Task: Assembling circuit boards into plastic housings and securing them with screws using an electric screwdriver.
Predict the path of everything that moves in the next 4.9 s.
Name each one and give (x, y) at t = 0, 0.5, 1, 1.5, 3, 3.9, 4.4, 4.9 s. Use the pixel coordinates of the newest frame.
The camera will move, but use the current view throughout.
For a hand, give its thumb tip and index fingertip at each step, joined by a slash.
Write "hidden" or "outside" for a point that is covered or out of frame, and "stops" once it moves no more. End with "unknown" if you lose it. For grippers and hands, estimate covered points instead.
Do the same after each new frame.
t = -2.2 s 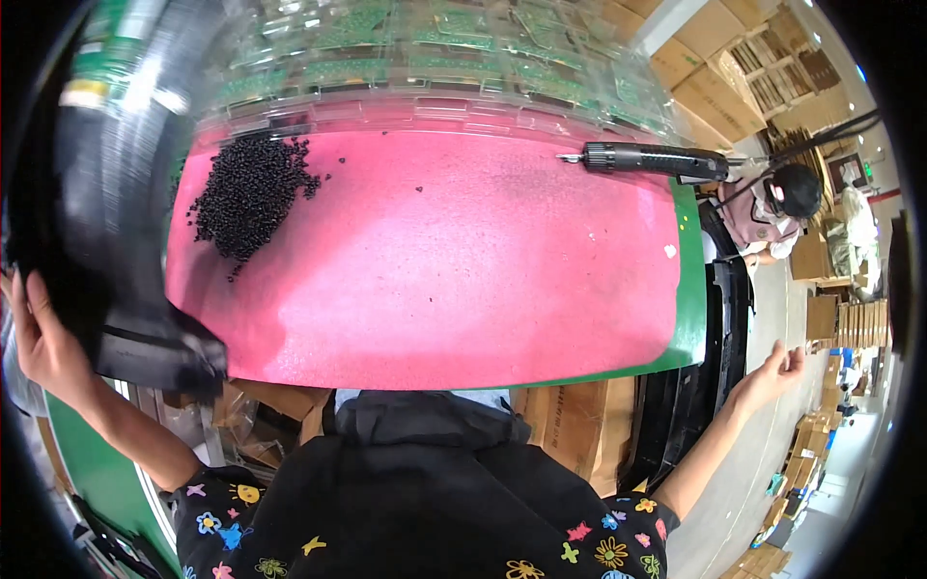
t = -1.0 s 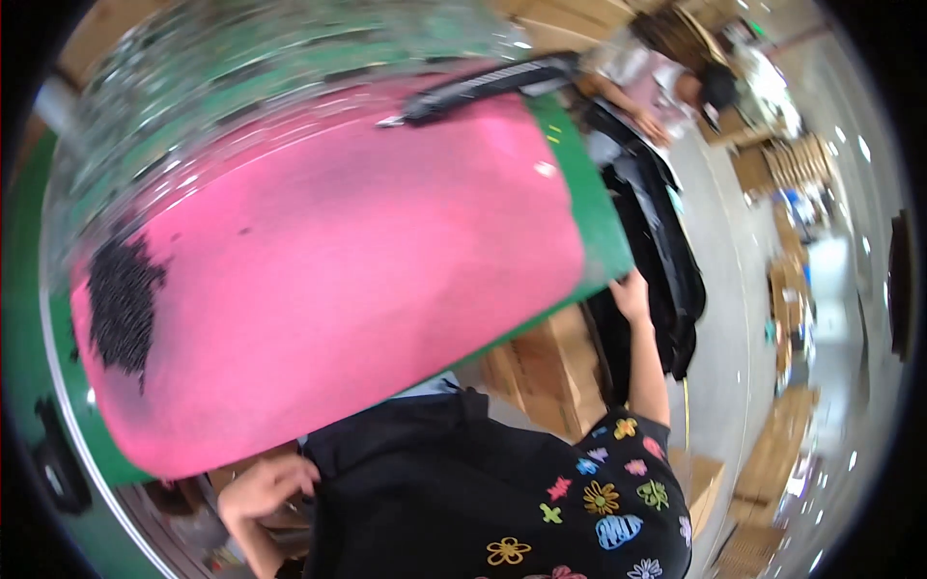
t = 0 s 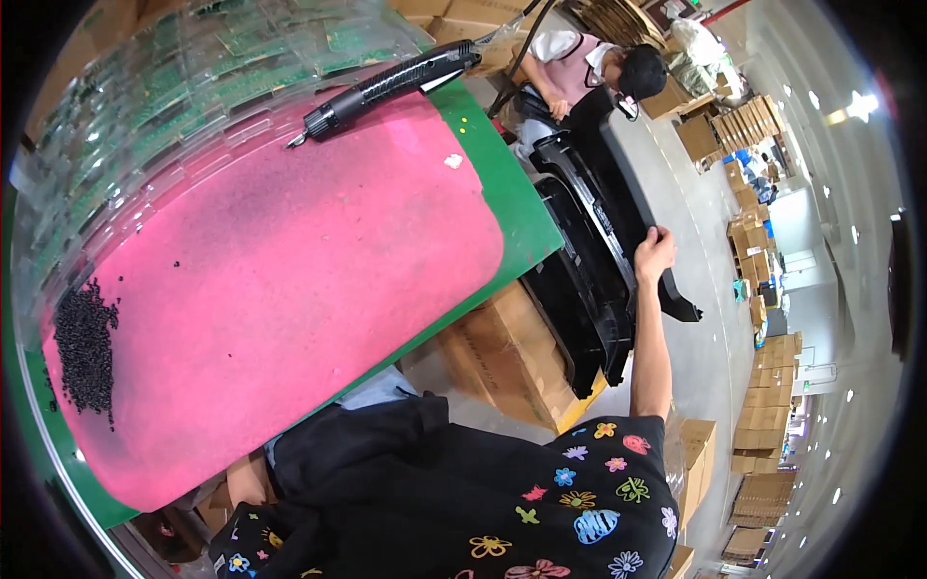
black plastic housing: (626, 195) (471, 147) (314, 305) (269, 344) stops
green circuit board: hidden hidden hidden hidden (324, 267) (308, 288) stops
black electric screwdriver: (388, 87) (388, 87) (388, 87) (388, 87) (388, 87) (388, 87) (399, 83) (350, 45)
left hand: (449, 381)/(438, 375) (318, 435)/(317, 431) (289, 449)/(292, 447) (226, 535)/(226, 517) (274, 332)/(255, 257) (255, 331)/(224, 269) (119, 315)/(115, 290) (110, 288)/(105, 274)
right hand: (654, 233)/(660, 234) (599, 239)/(623, 232) (450, 318)/(450, 295) (255, 9)/outside (392, 277)/(365, 209) (402, 274)/(368, 198) (451, 44)/(462, 40) outside

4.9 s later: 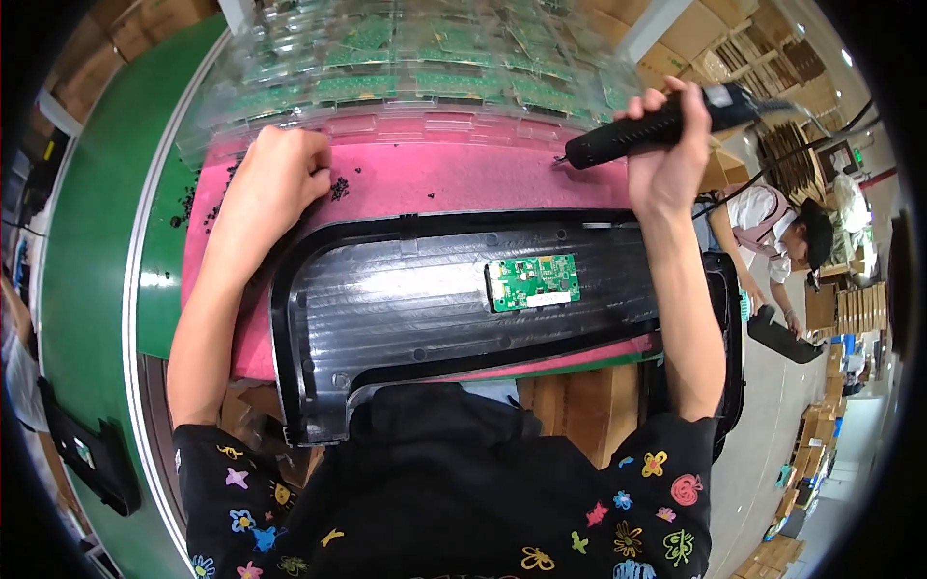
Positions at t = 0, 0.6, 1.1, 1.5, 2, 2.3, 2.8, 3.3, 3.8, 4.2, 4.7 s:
black electric screwdriver: (655, 126) (704, 263) (700, 292) (690, 280) (696, 260) (694, 233) (680, 220) (687, 279) (670, 293) (643, 247) (614, 223)
handful of small black screws: hidden (549, 265) (544, 265) (540, 264) (527, 216) (527, 232) (527, 257) (527, 279) (533, 276) hidden hidden
left hand: (319, 176)/(319, 161) (527, 256)/(532, 240) (509, 266)/(522, 252) (510, 275)/(525, 244) (511, 232)/(520, 213) (487, 308)/(489, 291) (455, 305)/(472, 293) (506, 291)/(515, 274) (513, 284)/(520, 277) (490, 235)/(491, 223) (482, 213)/(484, 197)
right hand: (694, 89)/(665, 81) (840, 279)/(800, 197) (835, 377)/(823, 289) (827, 377)/(809, 274) (833, 330)/(785, 228) (759, 221)/(701, 180) (748, 217)/(672, 177) (829, 347)/(800, 272) (815, 418)/(803, 312) (749, 302)/(656, 204) (682, 216)/(598, 176)

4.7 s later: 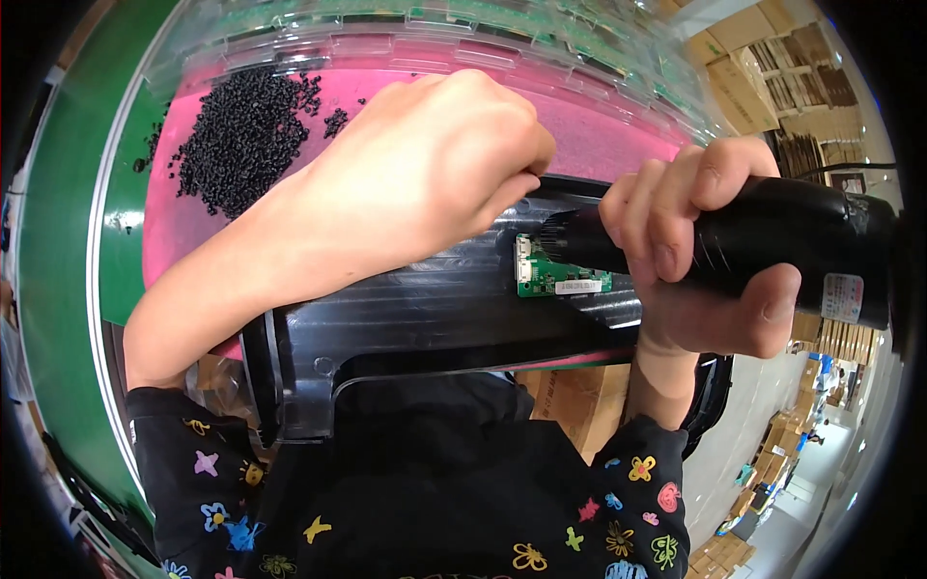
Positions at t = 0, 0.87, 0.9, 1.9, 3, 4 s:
black electric screwdriver: (724, 243) (755, 344) (755, 346) (719, 333) (760, 365) (763, 279)
handful of small black screws: hidden (571, 248) (572, 249) hidden (560, 273) hidden
left hand: (521, 172)/(525, 153) (554, 253)/(566, 234) (555, 254)/(566, 234) (448, 209)/(432, 193) (530, 287)/(562, 250) (475, 234)/(559, 166)
right hand: (816, 275)/(700, 169) (839, 480)/(861, 370) (838, 479)/(861, 370) (749, 468)/(696, 293) (827, 497)/(845, 377) (826, 292)/(758, 224)

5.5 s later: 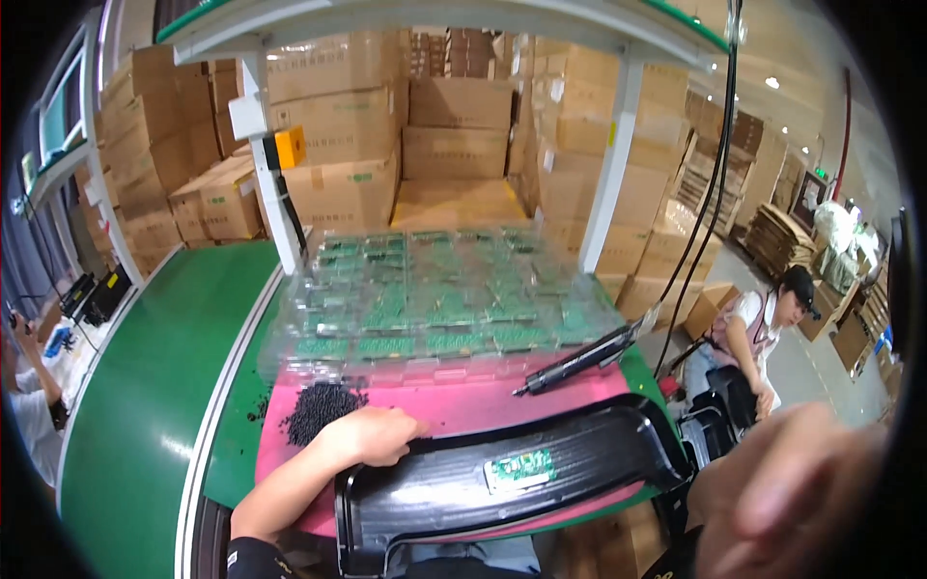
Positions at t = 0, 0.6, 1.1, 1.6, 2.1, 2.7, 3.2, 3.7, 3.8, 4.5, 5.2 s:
black plastic housing: (500, 481) (226, 299) (124, 429) (126, 469) stops
black plastic housing: (731, 398) (731, 398) (731, 398) (737, 471) (586, 481) (463, 488) (507, 499) stops
green circuit board: hidden hidden hidden hidden hidden hidden (370, 269) (472, 415) (500, 422) (539, 479) (536, 477)
left hand: (404, 451)/(413, 434) (182, 483)/(161, 457) (113, 462)/(117, 453) (153, 435)/(135, 412) (465, 438)/(464, 403) (437, 462)/(447, 446) (433, 429)/(442, 403) (442, 443)/(449, 386) (474, 453)/(476, 392) (501, 508)/(513, 468) (492, 514)/(512, 462)
right hand: (711, 550)/(747, 482) outside (719, 458)/(742, 423) (716, 498)/(723, 491) (636, 533)/(620, 522) (398, 278)/(400, 257) (403, 284)/(389, 262) (518, 434)/(498, 389) (553, 447)/(545, 391) (571, 501)/(567, 460) (601, 474)/(606, 419)

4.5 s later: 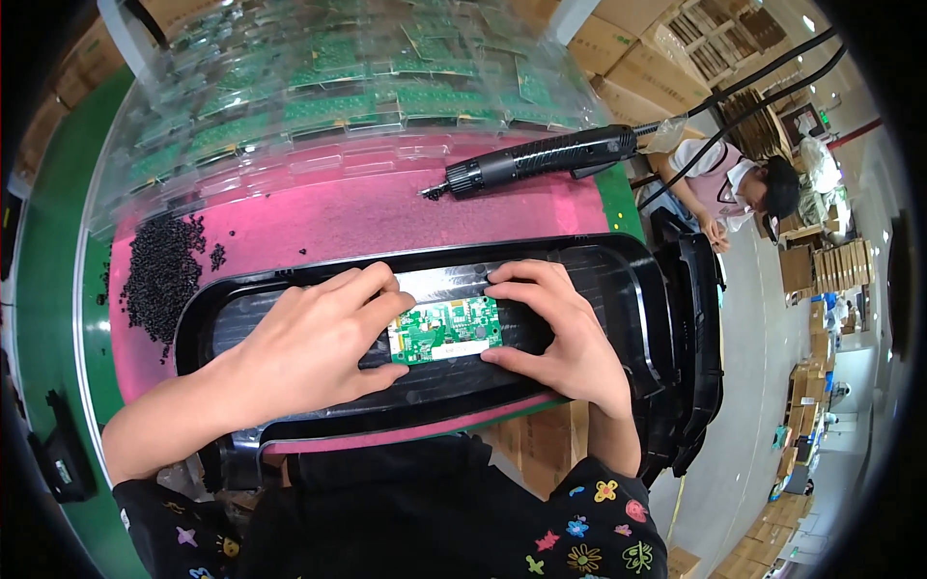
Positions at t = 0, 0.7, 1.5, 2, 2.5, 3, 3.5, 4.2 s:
black electric screwdriver: (539, 159) (539, 159) (555, 117) (632, 276) (620, 442) (605, 490) (582, 487) (641, 276)
left hand: (391, 368)/(406, 304) (378, 379)/(402, 293) (370, 315)/(374, 262) (395, 374)/(378, 350) (390, 376)/(387, 361) (385, 358)/(396, 346) (389, 385)/(389, 376) (365, 372)/(350, 364)
right hand: (496, 356)/(493, 293) (544, 327)/(561, 238) (596, 39)/(540, 29) (853, 294)/(533, 42) (844, 452)/(780, 344) (804, 540)/(812, 439) (766, 558)/(775, 455) (699, 287)/(604, 222)

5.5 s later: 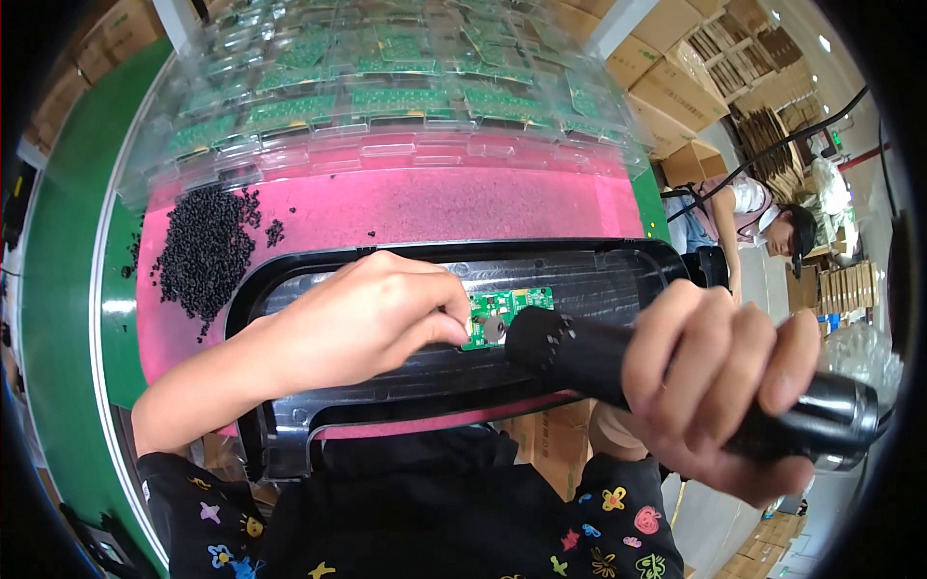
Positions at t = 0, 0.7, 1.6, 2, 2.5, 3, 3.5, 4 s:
black electric screwdriver: (688, 384) (633, 256) (665, 341) (664, 373) (622, 356) (604, 366) (679, 396) (695, 311)
handful of small black screws: hidden hidden (470, 323) hidden hidden hidden (483, 342) hidden
left hand: (457, 346)/(455, 325) (441, 308)/(430, 295) (464, 342)/(456, 309) (463, 350)/(450, 324) (459, 299)/(427, 300) (445, 319)/(438, 304) (460, 357)/(471, 324) (429, 360)/(469, 309)
right hand: (787, 499)/(783, 392) (671, 271)/(577, 207) (815, 419)/(755, 297) (782, 482)/(737, 347) (663, 452)/(598, 313) (594, 470)/(552, 323) (791, 512)/(780, 388) (758, 335)/(686, 273)

